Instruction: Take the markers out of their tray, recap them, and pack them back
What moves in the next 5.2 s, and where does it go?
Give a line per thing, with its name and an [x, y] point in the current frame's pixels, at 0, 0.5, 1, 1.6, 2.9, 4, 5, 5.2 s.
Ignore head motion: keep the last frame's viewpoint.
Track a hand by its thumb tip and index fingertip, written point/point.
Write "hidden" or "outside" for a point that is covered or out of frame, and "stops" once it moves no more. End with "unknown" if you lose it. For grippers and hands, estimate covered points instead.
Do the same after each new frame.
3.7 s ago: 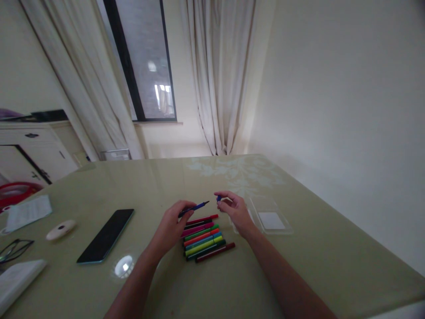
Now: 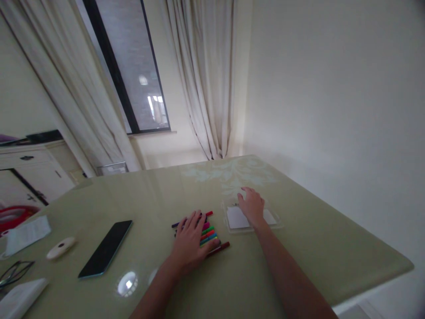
brown marker: [215, 251] [208, 247] [209, 250] [208, 251] [193, 236] [197, 236] [212, 215] [212, 220]
dark green marker: [204, 249] [205, 245] [206, 247] [206, 246] [192, 234] [184, 238] hidden hidden
yellow marker: [202, 244] [204, 240] [206, 241] [206, 242] [192, 231] [167, 247] stops
light blue marker: [207, 239] [204, 234] [206, 236] [206, 236] [192, 227] hidden hidden hidden
orange marker: [207, 235] [206, 234] [205, 233] [205, 232] [192, 225] hidden [171, 237] [171, 237]
bright green marker: [207, 230] [204, 230] [205, 229] [205, 228] [191, 222] hidden [174, 231] [174, 231]
magenta marker: [205, 226] [202, 227] [204, 226] [204, 225] hidden hidden [174, 228] [174, 228]
pink marker: [198, 228] [202, 225] [203, 223] hidden [190, 217] hidden [173, 225] [173, 225]
red marker: [207, 214] [204, 215] [203, 214] [202, 215] hidden hidden [172, 217] [172, 217]
dark purple marker: [183, 222] [188, 220] [189, 218] [189, 217] [180, 212] [171, 213] stops
clear plastic marker tray: [252, 215] [245, 220] [241, 221] [238, 221] [231, 221] stops
left hand: [214, 240]/[207, 216] [214, 248]/[196, 216] [217, 250]/[198, 216] [219, 252]/[200, 216] [203, 235]/[187, 211] [194, 213]/[193, 211] [208, 235]/[208, 230] [212, 246]/[209, 226]
right hand: [240, 195]/[241, 189] [234, 205]/[232, 200] [230, 201]/[229, 204] [227, 201]/[226, 203] [228, 206]/[228, 204] [216, 206]/[213, 205] [212, 209]/[211, 197] [211, 213]/[209, 202]

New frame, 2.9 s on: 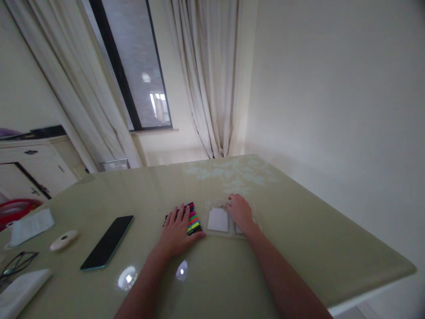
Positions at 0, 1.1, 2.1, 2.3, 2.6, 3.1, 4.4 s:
brown marker: [194, 232] [198, 232] [213, 212] [213, 217] [210, 222] [210, 224] hidden
dark green marker: [193, 229] [185, 234] hidden hidden hidden hidden [204, 226]
yellow marker: [193, 227] [168, 242] stops
orange marker: [193, 221] hidden [171, 230] stops
bright green marker: [192, 218] hidden [173, 225] stops
pink marker: [191, 214] hidden [173, 219] stops
left hand: [203, 232]/[188, 207] [195, 209]/[194, 207] [208, 232]/[208, 226] [213, 243]/[209, 223] [211, 243]/[210, 227] [212, 243]/[212, 232] [196, 209]/[196, 205]
right hand: [229, 203]/[228, 201] [217, 203]/[214, 202] [213, 206]/[212, 194] [212, 210]/[210, 199] [211, 216]/[208, 206] [212, 217]/[209, 218] [199, 219]/[200, 214]

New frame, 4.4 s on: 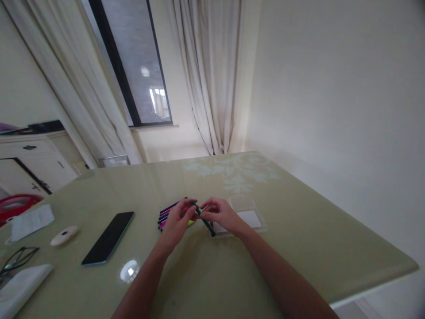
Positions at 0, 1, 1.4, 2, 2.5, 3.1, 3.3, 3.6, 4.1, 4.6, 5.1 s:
dark green marker: [206, 222] [216, 220] [214, 219] [215, 218] stops
yellow marker: [189, 223] [189, 223] [189, 223] [189, 223] [189, 221] [191, 230] [192, 233] [210, 216] [220, 210] [218, 217] [218, 218]
left hand: [197, 206]/[197, 202] [215, 238]/[217, 229] [213, 237]/[218, 228] [212, 238]/[218, 230] [194, 221]/[195, 221] [195, 224]/[195, 227] [200, 210]/[199, 213] [201, 198]/[200, 200] [216, 234]/[216, 217] [219, 245]/[219, 222] [219, 244]/[222, 226]
right hand: [200, 215]/[201, 210] [213, 216]/[216, 216] [213, 213]/[214, 213] [213, 216]/[213, 216] [214, 210]/[215, 213] [215, 198]/[216, 203] [215, 195]/[214, 201] [205, 217]/[205, 215] [215, 213]/[219, 208] [216, 218]/[216, 218] [218, 220]/[219, 224]

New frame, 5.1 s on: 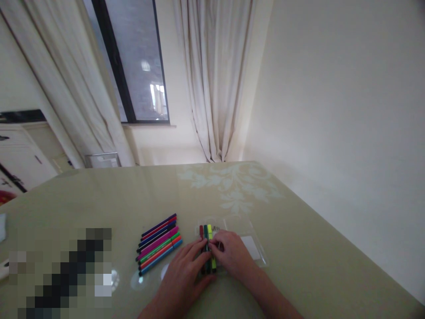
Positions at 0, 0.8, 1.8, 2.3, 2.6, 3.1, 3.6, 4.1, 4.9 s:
light blue marker: [161, 258] [180, 236] [216, 244] [216, 244] [215, 243] [214, 247] stops
orange marker: [161, 253] [161, 253] [161, 253] [161, 253] [161, 253] [177, 239] [183, 244] [193, 263] [204, 258]
left hand: [210, 279]/[215, 254] [184, 236]/[185, 234] [210, 277]/[217, 253] [208, 270]/[222, 255] [209, 271]/[221, 257] [179, 238]/[179, 237] [182, 240]/[182, 243] [188, 231]/[190, 230] [196, 237]/[192, 238]
right hand: [211, 245]/[212, 251] [213, 230]/[211, 236] [217, 237]/[215, 228] [218, 238]/[214, 234] [218, 241]/[213, 243] [217, 229]/[214, 232] [217, 228]/[214, 231] [210, 232]/[209, 237] [204, 250]/[207, 242]

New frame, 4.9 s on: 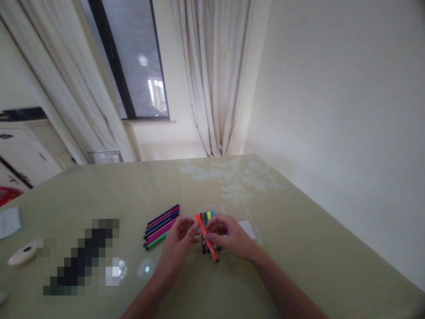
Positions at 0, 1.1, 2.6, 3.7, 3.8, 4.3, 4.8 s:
orange marker: [207, 237] [219, 228] [211, 229] stops
bright green marker: [158, 240] [158, 240] [205, 240] [224, 228] [223, 229] [215, 229] [215, 229]
magenta marker: [160, 234] [160, 234] [160, 234] [160, 234] [160, 234] [179, 225] [202, 239]
clear plastic marker tray: [228, 229] [228, 229] [228, 229] [228, 229] [228, 229] [223, 230] [219, 229]
left hand: [199, 224]/[195, 226] [204, 254]/[225, 241] [195, 220]/[194, 220] [216, 263]/[228, 244] [216, 260]/[228, 244] [175, 224]/[176, 224] [194, 220]/[194, 219]
right hand: [206, 235]/[209, 229] [220, 226]/[218, 223] [203, 233]/[202, 233] [224, 227]/[222, 221] [224, 227]/[222, 222] [224, 218]/[220, 218] [209, 222]/[208, 227]

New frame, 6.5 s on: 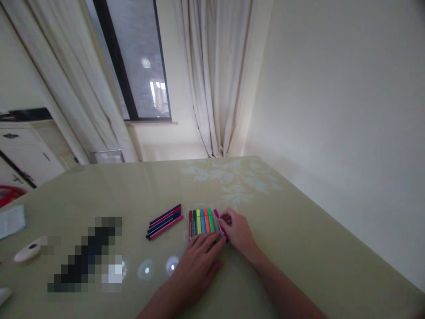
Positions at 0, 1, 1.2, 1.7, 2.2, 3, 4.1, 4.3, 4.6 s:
pink marker: [166, 228] [166, 228] [166, 228] [166, 228] [178, 218] [210, 237] [223, 225] stops
left hand: [217, 262]/[229, 239] [215, 253]/[223, 236] [212, 251]/[219, 232] [205, 241]/[213, 230] [176, 219]/[176, 220] [205, 227]/[206, 224] [219, 264]/[231, 241] stops
right hand: [219, 219]/[219, 221] [220, 220]/[220, 226] [222, 217]/[218, 217] [223, 221]/[213, 217] [222, 217]/[214, 213] [209, 231]/[209, 228] [224, 220]/[222, 221] stops

